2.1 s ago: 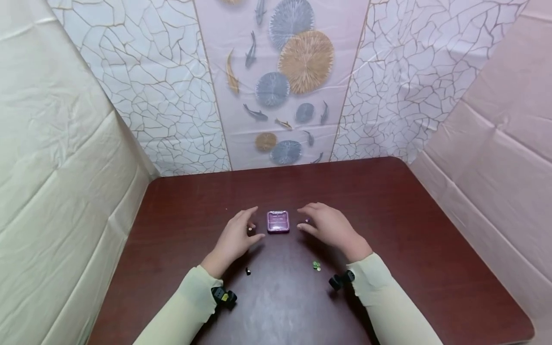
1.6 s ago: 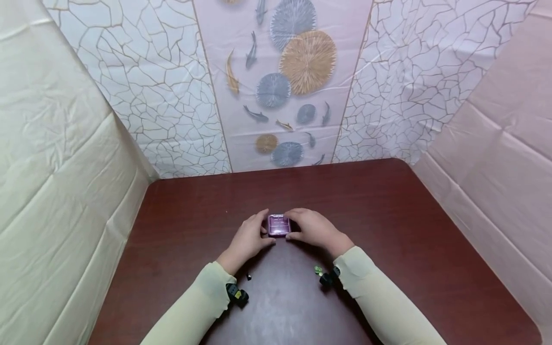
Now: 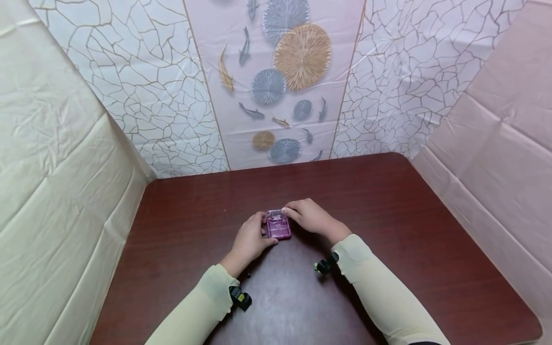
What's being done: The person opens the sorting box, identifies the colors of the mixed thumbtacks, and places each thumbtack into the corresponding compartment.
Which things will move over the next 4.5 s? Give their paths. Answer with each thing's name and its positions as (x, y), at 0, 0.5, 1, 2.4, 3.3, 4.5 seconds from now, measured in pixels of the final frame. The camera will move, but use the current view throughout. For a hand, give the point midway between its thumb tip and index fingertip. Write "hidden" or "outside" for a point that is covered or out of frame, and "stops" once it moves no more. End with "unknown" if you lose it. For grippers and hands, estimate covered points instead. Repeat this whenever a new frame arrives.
green thumbtack: (315, 264) (315, 264) (315, 264) hidden hidden (281, 228)
left hand: (278, 227) (276, 226) (254, 229) (251, 249) stops
right hand: (288, 211) (292, 211) (308, 234) (313, 244) (285, 224) (288, 222)

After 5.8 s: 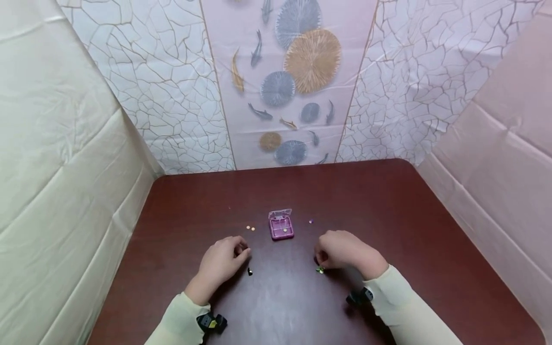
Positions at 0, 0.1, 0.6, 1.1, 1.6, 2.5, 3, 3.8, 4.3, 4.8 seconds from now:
green thumbtack: (321, 267) (321, 268) hidden hidden hidden (288, 230) stops
right hand: (330, 261) (330, 261) (312, 240) (297, 229) (295, 229) (293, 225) unknown

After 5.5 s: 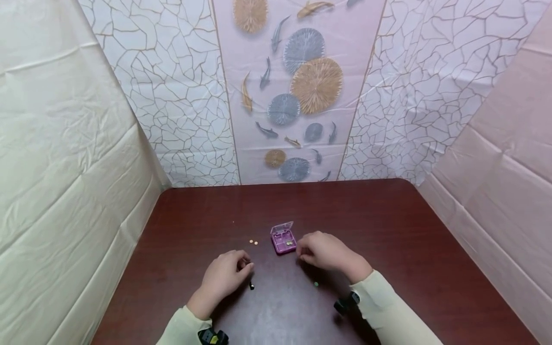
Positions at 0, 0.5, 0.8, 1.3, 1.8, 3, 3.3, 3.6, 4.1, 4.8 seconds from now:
right hand: (306, 255) (297, 241) (295, 240) (295, 241) (296, 241) (323, 281) (316, 272) (315, 263) (313, 262) (308, 253)

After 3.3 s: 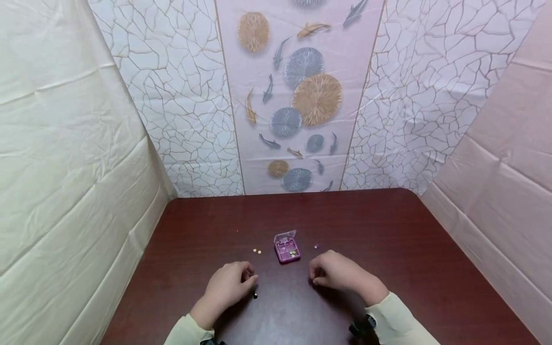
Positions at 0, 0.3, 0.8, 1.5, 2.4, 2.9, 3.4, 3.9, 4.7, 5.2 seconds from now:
left hand: (261, 274) (261, 274) (260, 270) (261, 273) (262, 277) (262, 277) (261, 281) (259, 284) (264, 289) (268, 292)
right hand: (319, 278) (317, 270) (315, 269) (311, 260) (302, 249) (300, 248) unknown

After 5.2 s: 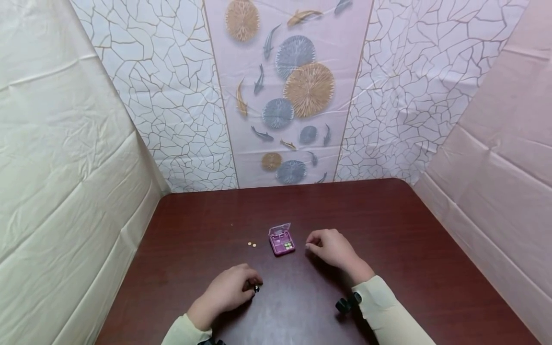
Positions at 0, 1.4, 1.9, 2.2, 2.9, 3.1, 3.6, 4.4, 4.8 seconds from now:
left hand: (263, 285) (256, 279) (256, 275) (255, 273) (260, 262) (265, 259) (279, 247) (282, 238) (282, 238)

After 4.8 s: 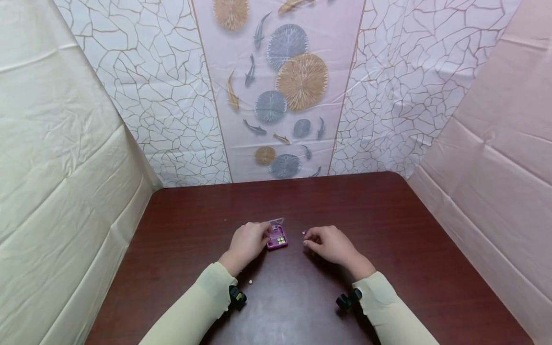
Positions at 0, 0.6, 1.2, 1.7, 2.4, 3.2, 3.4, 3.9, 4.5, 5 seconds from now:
left hand: (275, 233) (274, 233) (261, 240) (251, 267) (254, 278) (254, 276) (256, 270) (266, 246) (275, 237) (273, 237)

